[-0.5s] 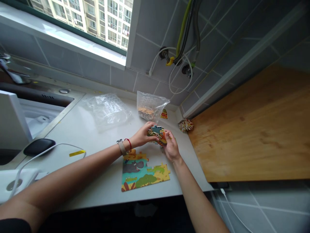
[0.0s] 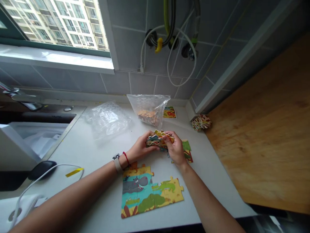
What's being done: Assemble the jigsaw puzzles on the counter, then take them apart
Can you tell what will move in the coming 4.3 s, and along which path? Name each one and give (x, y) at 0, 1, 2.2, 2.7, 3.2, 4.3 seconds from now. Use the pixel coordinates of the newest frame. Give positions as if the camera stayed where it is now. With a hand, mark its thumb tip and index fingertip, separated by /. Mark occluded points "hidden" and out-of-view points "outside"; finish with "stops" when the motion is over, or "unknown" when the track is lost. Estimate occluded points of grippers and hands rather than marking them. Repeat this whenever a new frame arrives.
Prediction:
elephant jigsaw section: (185, 152) (185, 152) (185, 152) (174, 150) (178, 153) (172, 145)
left hand: (161, 148)/(155, 139) (162, 155)/(158, 133) (161, 154)/(159, 133) (160, 149)/(158, 134) (159, 150)/(158, 138) (158, 152)/(157, 137)
right hand: (163, 135)/(164, 134) (149, 155)/(152, 139) (154, 149)/(156, 140) (176, 160)/(176, 140) (180, 156)/(183, 146) (164, 148)/(169, 138)

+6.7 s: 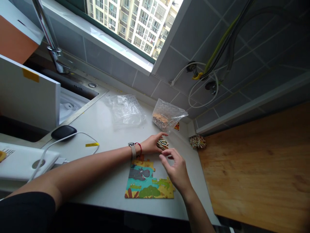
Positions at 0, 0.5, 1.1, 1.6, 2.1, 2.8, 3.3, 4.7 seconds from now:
stack of jigsaw pieces: (163, 144) (158, 134) (155, 130) (156, 131) (156, 129) (160, 138) (159, 133) (158, 134)
hippo jigsaw section: (144, 181) (144, 181) (144, 178) (148, 172) (159, 157) (157, 158) (152, 157) (153, 158)
left hand: (165, 154)/(169, 137) (164, 136)/(162, 128) (160, 128)/(160, 127) (160, 129)/(161, 128) (160, 127)/(161, 128) (164, 145)/(163, 134) (164, 135)/(162, 127) (163, 134)/(161, 130)
right hand: (161, 157)/(162, 154) (138, 161)/(143, 147) (140, 157)/(145, 148) (152, 149)/(153, 146) (170, 142)/(171, 142) (168, 138)/(163, 138) (150, 164)/(160, 148) (162, 149)/(164, 152)

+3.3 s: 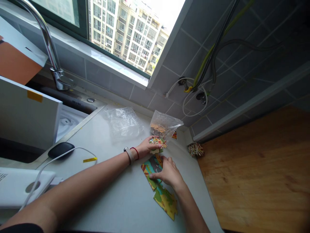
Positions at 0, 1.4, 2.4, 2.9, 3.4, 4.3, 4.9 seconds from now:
stack of jigsaw pieces: (157, 144) (156, 144) (158, 145) (159, 146) (160, 150) (162, 152) (164, 155)
hippo jigsaw section: (152, 170) (154, 171) (149, 170) (169, 164) hidden hidden hidden
left hand: (163, 146)/(160, 138) (161, 144)/(159, 140) (162, 144)/(161, 140) (162, 146)/(162, 140) (166, 160)/(164, 148) (165, 160)/(163, 146) (158, 170)/(166, 141)
right hand: (150, 177)/(159, 159) (161, 160)/(163, 164) (144, 180)/(152, 166) (161, 166)/(166, 155) (161, 155)/(165, 142) (172, 150)/(168, 148) (160, 161)/(165, 145)

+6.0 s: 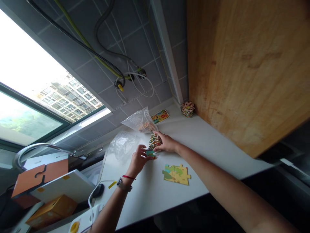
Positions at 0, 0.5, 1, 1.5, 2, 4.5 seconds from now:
yellow crocodile jigsaw section: (176, 174) (176, 174) (181, 192) (157, 175) (149, 144) hidden
teal and red jigsaw corner piece: (151, 155) (151, 149) (151, 148) (151, 149) hidden hidden
left hand: (153, 157)/(147, 149) (160, 165)/(152, 152) (179, 205)/(186, 189) (148, 180)/(155, 171) (144, 149)/(148, 141) (147, 137)/(151, 136)
right hand: (153, 152)/(152, 132) (153, 153)/(150, 134) (153, 153)/(151, 135) (152, 153)/(151, 133) (152, 147)/(150, 132) (152, 155)/(147, 135)

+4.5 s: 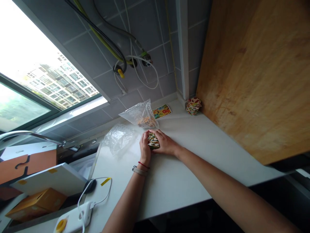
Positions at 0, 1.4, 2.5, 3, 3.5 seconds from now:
stack of jigsaw pieces: (153, 140) (158, 138) (132, 134) (127, 137) (122, 139)
clear bubble wrap bag: (121, 138) (121, 138) (121, 132) (116, 137) (114, 141)
left hand: (147, 133)/(151, 132) (127, 141)/(126, 136) (116, 143)/(118, 137) (120, 145)/(121, 138) (125, 147)/(128, 144)
right hand: (152, 152)/(147, 131) (151, 149)/(152, 131) (118, 134)/(121, 137) unknown

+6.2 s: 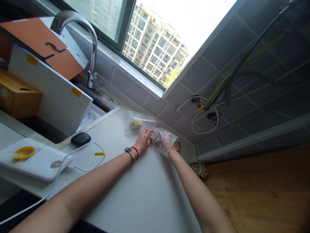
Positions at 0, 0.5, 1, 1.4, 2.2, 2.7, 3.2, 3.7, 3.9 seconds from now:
left hand: (148, 139)/(154, 132) (149, 139)/(152, 136) (149, 140)/(153, 137) (152, 143)/(155, 132) (152, 140)/(155, 137) stops

